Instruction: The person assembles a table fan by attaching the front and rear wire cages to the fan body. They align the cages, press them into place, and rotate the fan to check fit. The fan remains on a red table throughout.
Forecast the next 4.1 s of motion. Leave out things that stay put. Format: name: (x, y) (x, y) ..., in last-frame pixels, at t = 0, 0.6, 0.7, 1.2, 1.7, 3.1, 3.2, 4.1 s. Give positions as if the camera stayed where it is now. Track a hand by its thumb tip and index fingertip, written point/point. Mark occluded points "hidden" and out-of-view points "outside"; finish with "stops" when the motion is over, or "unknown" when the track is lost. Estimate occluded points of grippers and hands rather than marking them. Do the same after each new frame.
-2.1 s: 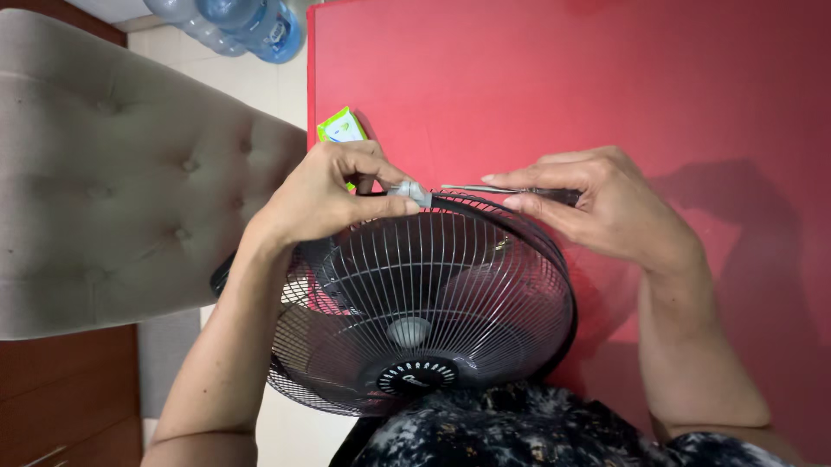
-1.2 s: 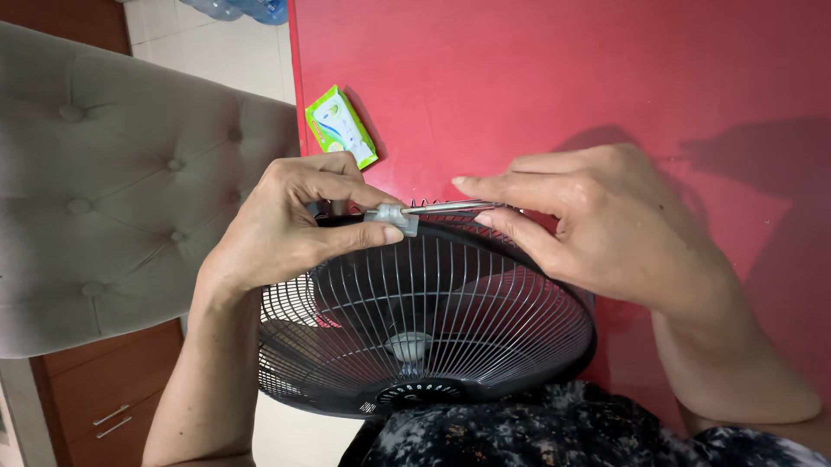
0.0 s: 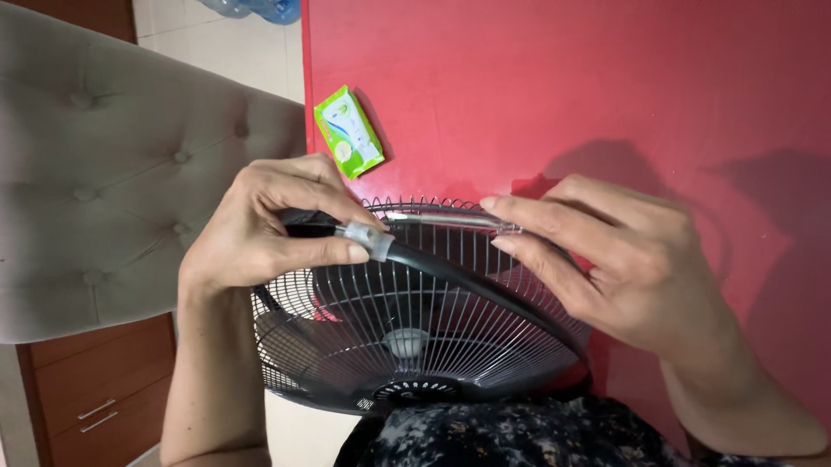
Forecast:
clear-handled screwdriver: (478, 223) (447, 267) (446, 267) (412, 284) (404, 307) (366, 322) (361, 329) (382, 306)
black rim ring with grey clip: (426, 331) (408, 339) (406, 344) (378, 366) (318, 427) (347, 404) (347, 407) (341, 415)
left hand: (365, 259)/(372, 222) (334, 271)/(341, 228) (334, 270)/(339, 227) (309, 275)/(321, 237) (295, 307)/(307, 280) (307, 292)/(314, 262) (308, 292)/(317, 264) (312, 308)/(316, 278)
right hand: (499, 234)/(490, 201) (440, 292)/(432, 260) (438, 294)/(430, 262) (401, 309)/(397, 286) (387, 335)/(388, 314) (347, 366)/(340, 337) (342, 372)/(325, 341) (371, 354)/(382, 336)

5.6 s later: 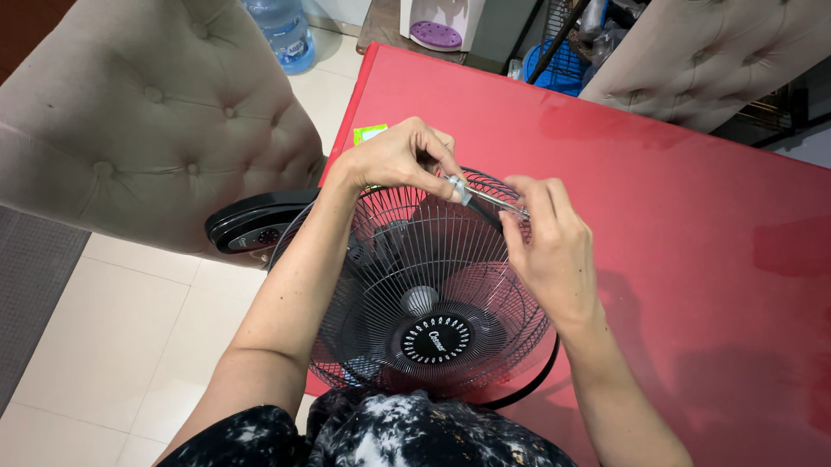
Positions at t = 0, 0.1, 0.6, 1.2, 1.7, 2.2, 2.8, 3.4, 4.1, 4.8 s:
clear-handled screwdriver: (501, 204) (513, 204) (565, 270) (581, 277) (608, 288) stops
black rim ring with grey clip: (415, 298) (414, 296) (430, 278) (438, 273) stops
front wire grille with logo badge: (431, 305) (431, 305) (431, 305) (431, 305) (431, 305) (431, 305) (431, 305) (433, 288) stops
left hand: (455, 202)/(465, 186) (454, 198)/(466, 185) (494, 171)/(489, 158) (512, 162)/(507, 152) (516, 168)/(508, 155) (513, 167)/(502, 153) (435, 144)/(435, 146) (429, 151)/(426, 135) (416, 164)/(435, 147) (396, 164)/(391, 150)
right hand: (504, 210)/(511, 186) (518, 215)/(521, 204) (561, 266)/(561, 266) (551, 210)/(555, 195) (555, 211)/(555, 195) (559, 221)/(559, 206) (549, 212)/(547, 199) (549, 208)/(547, 195) (547, 211)/(547, 197) (550, 224)/(547, 208)

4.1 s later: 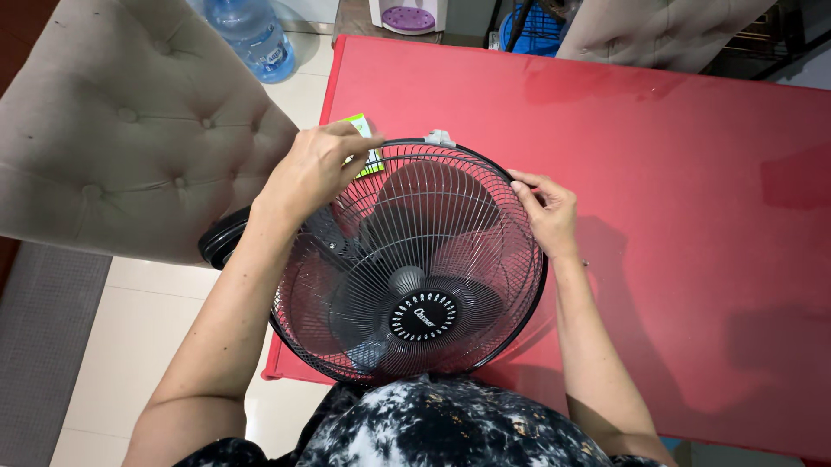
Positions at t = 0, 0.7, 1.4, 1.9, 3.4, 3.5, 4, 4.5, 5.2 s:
black rim ring with grey clip: (408, 262) (404, 264) (405, 259) (402, 265) (392, 270) (392, 271) (390, 268) stops
front wire grille with logo badge: (414, 280) (409, 282) (411, 279) (405, 284) (395, 294) (395, 294) (398, 287) stops
left hand: (363, 160)/(379, 139) (342, 163)/(336, 149) (342, 153)/(338, 143) (345, 160)/(329, 161) (359, 167)/(355, 154) (365, 163)/(358, 152) (385, 167)/(368, 151) (385, 158)/(370, 138) (378, 158)/(366, 142)
right hand: (514, 187)/(513, 172) (519, 199)/(514, 183) (520, 198)/(520, 185) (512, 184)/(509, 184) (450, 162)/(445, 149) (452, 163)/(448, 154) (487, 176)/(478, 159) (524, 203)/(519, 190) (521, 200)/(514, 192)

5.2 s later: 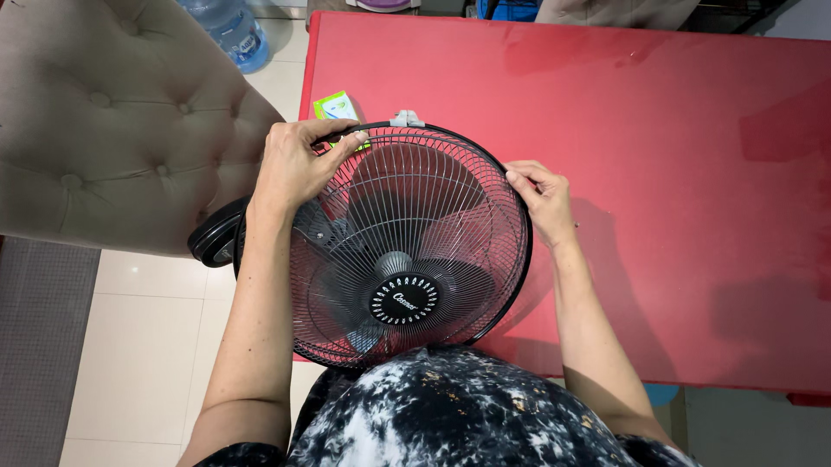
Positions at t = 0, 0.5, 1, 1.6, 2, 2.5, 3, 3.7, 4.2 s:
left hand: (362, 138)/(349, 122) (341, 135)/(339, 123) (346, 138)/(344, 130) (370, 182)/(344, 131) (366, 131)/(349, 133) (394, 167)/(378, 103) (403, 222)/(355, 144) (343, 332)/(245, 337) (311, 329)/(293, 334)
right hand: (510, 174)/(503, 167) (504, 180)/(499, 170) (482, 187)/(507, 146) (424, 202)/(442, 150) (431, 139)/(431, 113) (433, 136)/(424, 120) (432, 139)/(427, 123) (443, 132)/(439, 116) (437, 132)/(439, 115)

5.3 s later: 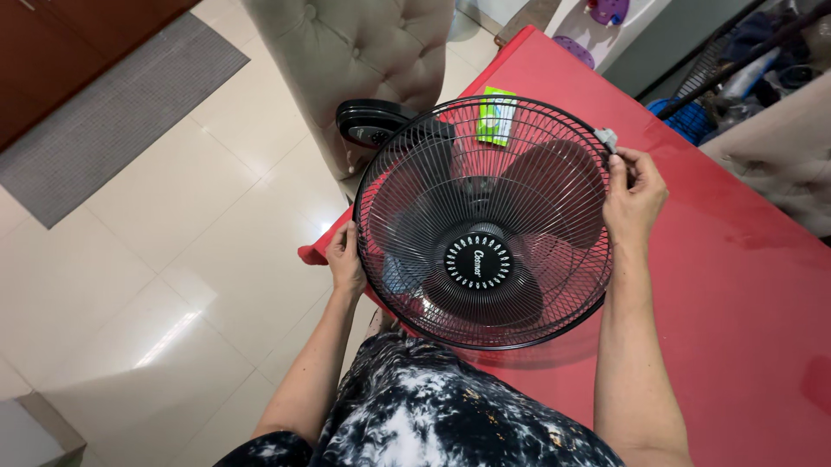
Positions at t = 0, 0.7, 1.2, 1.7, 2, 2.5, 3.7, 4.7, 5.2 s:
black rim ring with grey clip: (484, 223) (489, 211) (492, 206) (494, 204) (497, 197) (500, 196) (506, 232) (572, 265) (649, 333)
front wire grille with logo badge: (480, 239) (476, 233) (475, 230) (477, 230) (479, 226) (483, 227) (505, 251) (595, 301) (672, 360)
left hand: (349, 225)/(359, 220) (361, 258)/(363, 251) (361, 256)/(368, 247) (368, 263)/(364, 247) (375, 278)/(372, 263) (381, 286)/(378, 271) (394, 296)/(393, 284) (441, 325)/(438, 308) (516, 339)/(511, 323)
right hand: (617, 156)/(618, 152) (619, 147)/(618, 141) (619, 143)/(616, 143) (624, 143)/(619, 142) (627, 142)/(622, 139) (630, 143)/(625, 138) (639, 166)/(643, 160) (745, 208)/(743, 205) (806, 324)/(809, 317)

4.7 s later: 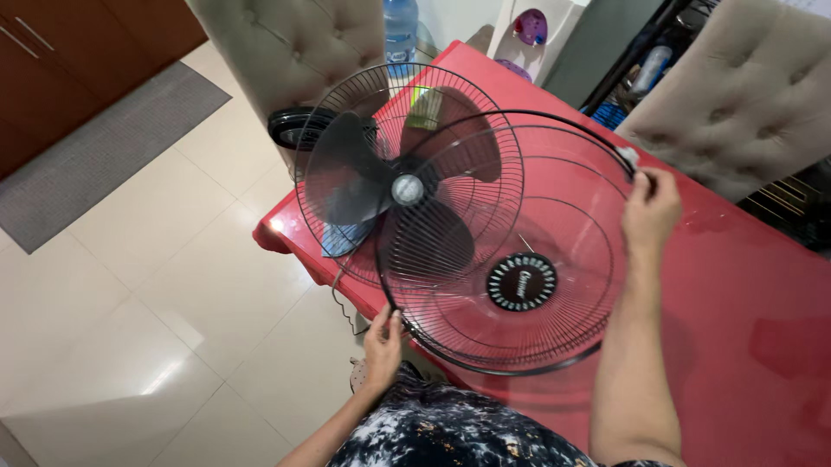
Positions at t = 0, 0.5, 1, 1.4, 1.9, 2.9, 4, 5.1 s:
black rim ring with grey clip: (509, 243) (590, 302) (581, 325) (579, 334) (589, 321) (410, 192) (413, 190) (420, 183)
front wire grille with logo badge: (517, 259) (598, 315) (592, 326) stops
left hand: (397, 314)/(395, 300) (468, 320)/(464, 307) (477, 311)/(476, 305) (478, 315)/(478, 304) (484, 308)/(482, 292) (291, 252)/(286, 241) (296, 244)/(291, 236) (309, 242)/(306, 239)
right hand: (644, 174)/(643, 172) (724, 280)/(725, 273) (696, 309)/(699, 306) (690, 319)/(694, 317) (701, 317)/(707, 316) (537, 173)/(545, 163) (524, 158)/(529, 151) (527, 173)/(531, 167)

